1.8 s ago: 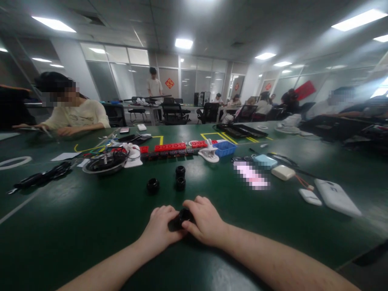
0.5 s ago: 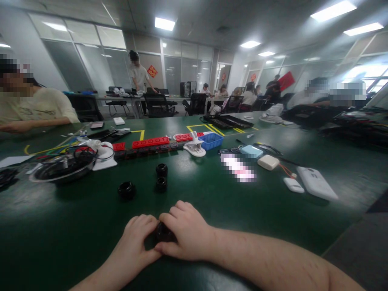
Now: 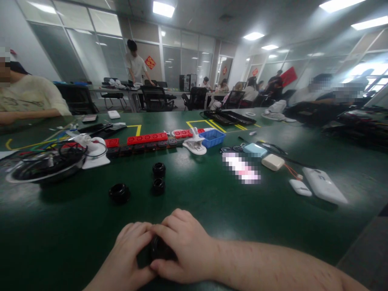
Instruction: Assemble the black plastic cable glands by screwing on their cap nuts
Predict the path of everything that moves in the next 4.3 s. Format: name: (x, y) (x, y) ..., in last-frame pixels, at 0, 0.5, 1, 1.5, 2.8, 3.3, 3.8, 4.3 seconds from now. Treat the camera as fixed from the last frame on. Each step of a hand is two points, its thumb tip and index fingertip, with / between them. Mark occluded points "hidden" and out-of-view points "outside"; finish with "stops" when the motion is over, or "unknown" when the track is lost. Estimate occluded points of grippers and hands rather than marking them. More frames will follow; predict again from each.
black plastic cable gland with cap nut: (159, 249) (157, 249) (156, 250) (147, 257) (154, 250) stops
left hand: (159, 260)/(160, 247) (161, 261)/(159, 249) (167, 267)/(160, 246) (165, 268)/(159, 244) (165, 270)/(157, 246) (166, 263)/(157, 246) (159, 260)/(156, 251) (158, 260)/(156, 251)
right hand: (151, 272)/(149, 229) (151, 273)/(151, 236) (142, 287)/(141, 248) outside (156, 254)/(152, 229) (136, 288)/(142, 244) (150, 269)/(149, 243) (154, 266)/(148, 242)

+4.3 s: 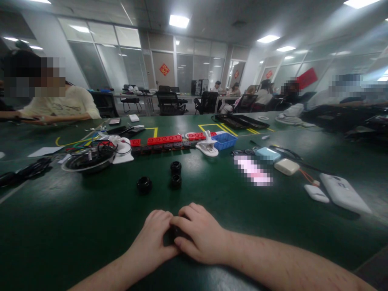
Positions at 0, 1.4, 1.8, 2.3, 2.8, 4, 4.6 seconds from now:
left hand: (178, 242)/(176, 234) (177, 236)/(177, 233) (177, 238)/(175, 233) (179, 239)/(174, 234) (184, 246)/(177, 241) (185, 249)/(179, 237) (182, 245)/(179, 239)
right hand: (177, 243)/(171, 225) (170, 274)/(176, 254) (177, 247)/(176, 230) (177, 239)/(177, 221) (178, 240)/(178, 219) (186, 261)/(173, 226) outside/(165, 246)

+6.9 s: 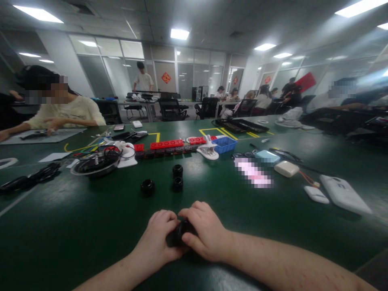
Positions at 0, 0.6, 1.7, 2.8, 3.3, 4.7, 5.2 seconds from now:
left hand: (186, 245)/(182, 233) (182, 246)/(183, 233) (180, 246)/(181, 234) (182, 243)/(182, 233) (182, 242)/(182, 232) (177, 236)/(179, 234) (182, 238)/(179, 231)
right hand: (184, 239)/(178, 220) (177, 245)/(177, 227) (177, 248)/(171, 229) (181, 245)/(173, 228) (180, 241)/(173, 227) (177, 265)/(178, 254) (182, 233)/(182, 222)

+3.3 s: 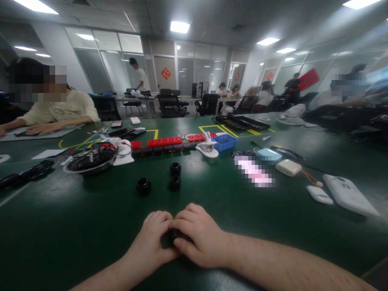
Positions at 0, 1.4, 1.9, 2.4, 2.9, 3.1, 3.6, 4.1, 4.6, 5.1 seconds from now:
left hand: (178, 245)/(177, 234) (172, 239)/(175, 236) (178, 240)/(175, 233) (181, 242)/(175, 234) (181, 244)/(176, 234) (181, 246)/(178, 233) (182, 249)/(180, 236) (183, 251)/(176, 238) stops
right hand: (175, 246)/(167, 230) (171, 272)/(172, 259) (176, 236)/(177, 225) (176, 232)/(177, 221) (175, 234)/(176, 221) (174, 236)/(176, 223) (173, 239)/(175, 226) (170, 260)/(171, 232) (176, 244)/(171, 232) (176, 244)/(174, 229)

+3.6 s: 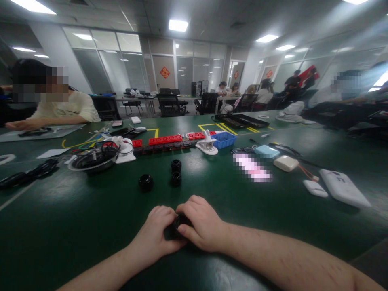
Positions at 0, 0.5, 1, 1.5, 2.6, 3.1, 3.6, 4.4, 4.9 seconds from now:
left hand: (184, 238)/(182, 227) (184, 240)/(178, 229) (182, 240)/(178, 229) (182, 240)/(180, 228) (185, 242)/(178, 226) (175, 233)/(178, 228) (174, 231)/(177, 225) (182, 236)/(174, 225) (183, 240)/(176, 227)
right hand: (176, 227)/(177, 217) (173, 246)/(173, 223) (178, 232)/(174, 223) (178, 233)/(176, 219) (171, 232)/(172, 219) (164, 262)/(168, 249) (170, 256)/(170, 250) (175, 229)/(175, 212) (175, 229)/(175, 212)

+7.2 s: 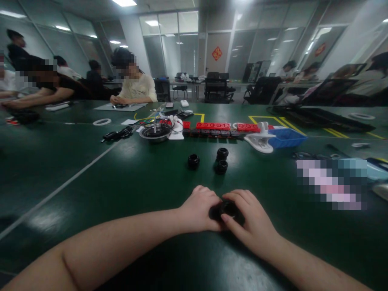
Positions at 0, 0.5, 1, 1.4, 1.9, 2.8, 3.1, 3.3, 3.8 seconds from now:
right hand: (224, 213)/(222, 202) (222, 220)/(218, 205) (217, 241)/(212, 228) (224, 234)/(216, 220) (229, 213)/(224, 195) (227, 214)/(225, 200) (230, 213)/(226, 205) (229, 214)/(225, 204) (224, 223)/(222, 206)

